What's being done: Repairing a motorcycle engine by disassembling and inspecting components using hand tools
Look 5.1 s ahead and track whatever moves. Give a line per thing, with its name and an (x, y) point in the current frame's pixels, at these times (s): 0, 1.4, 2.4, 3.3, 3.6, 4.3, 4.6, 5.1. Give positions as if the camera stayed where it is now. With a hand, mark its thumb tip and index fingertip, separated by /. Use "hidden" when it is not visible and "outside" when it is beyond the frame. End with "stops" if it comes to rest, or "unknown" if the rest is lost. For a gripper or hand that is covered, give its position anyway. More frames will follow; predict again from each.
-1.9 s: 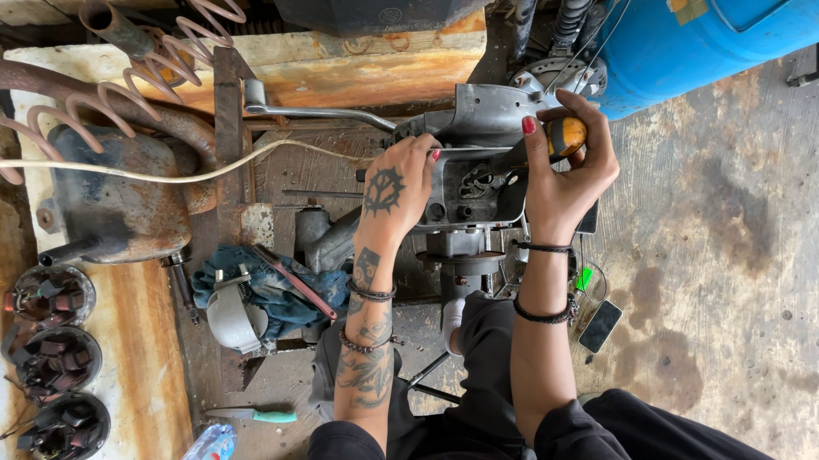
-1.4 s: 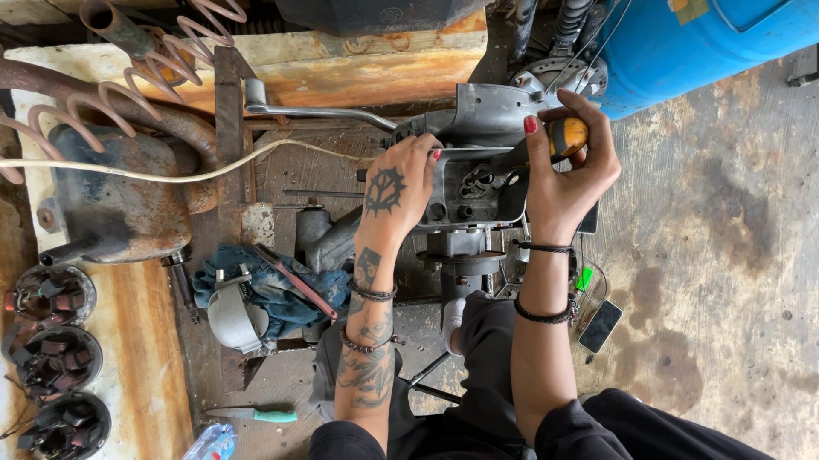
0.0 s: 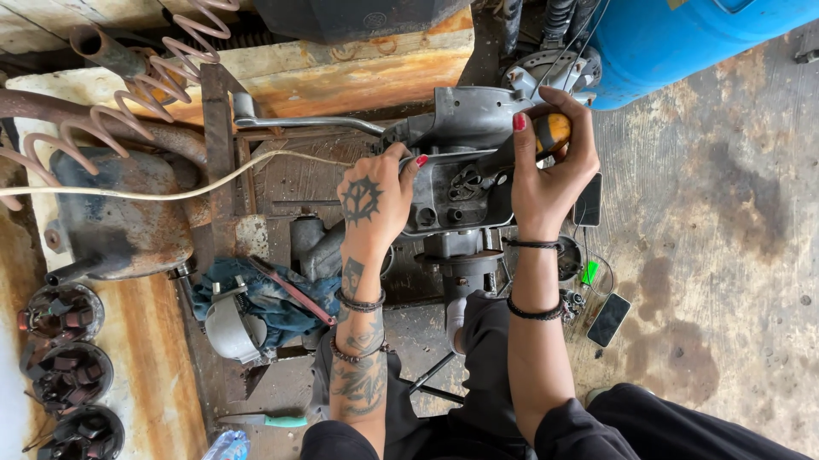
black and orange screwdriver: (522, 144) (498, 147) (517, 155) stops
right hand: (521, 109)/(543, 92) (509, 132)/(515, 115) (525, 109)/(561, 125) (537, 106)/(570, 128) (536, 104)/(570, 129) (534, 105)/(570, 128) (534, 105)/(570, 128) (529, 108)/(564, 120)

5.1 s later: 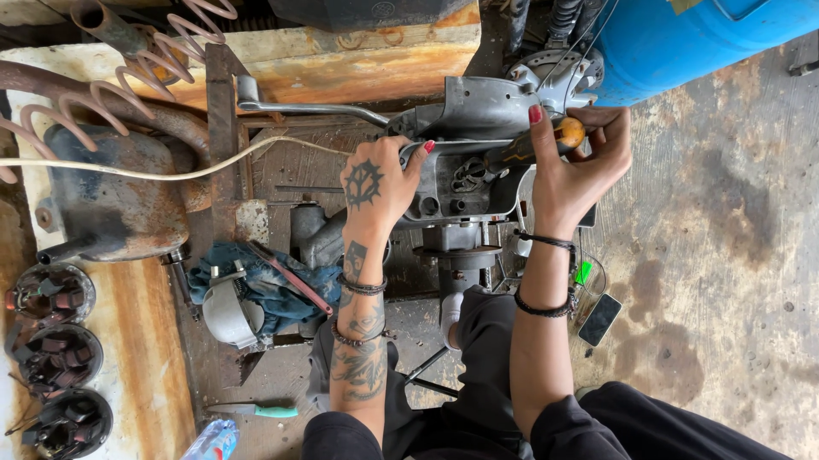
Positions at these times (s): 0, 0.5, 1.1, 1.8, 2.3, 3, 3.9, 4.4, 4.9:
right hand: (542, 101)/(576, 115) (534, 125)/(558, 106) (525, 107)/(570, 117) (530, 106)/(569, 117) (531, 106)/(568, 115) (531, 110)/(567, 118) (559, 111)/(540, 114) (581, 107)/(556, 94) (544, 114)/(539, 106)

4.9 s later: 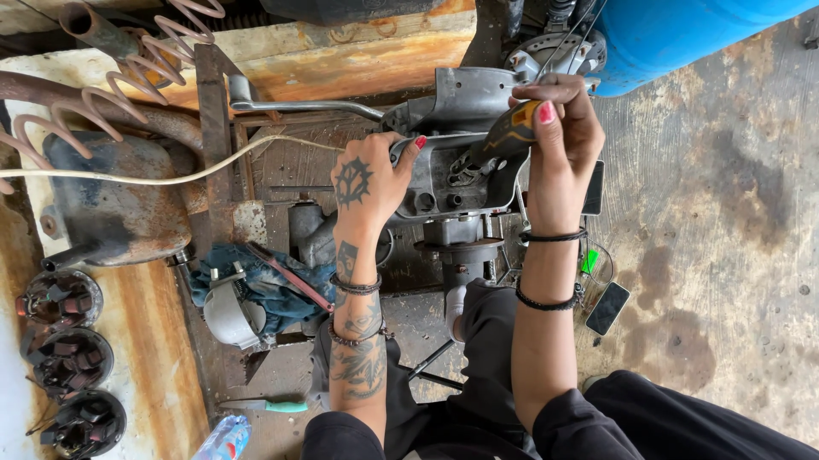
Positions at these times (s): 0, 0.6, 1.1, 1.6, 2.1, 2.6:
black and orange screwdriver: (507, 135) (517, 133) (525, 137) (518, 130) (515, 130) (523, 133)
right hand: (537, 105)/(533, 97) (545, 100)/(551, 97) (582, 102)/(564, 101) (561, 99)/(551, 91) (540, 98)/(544, 77) (548, 107)/(547, 95)

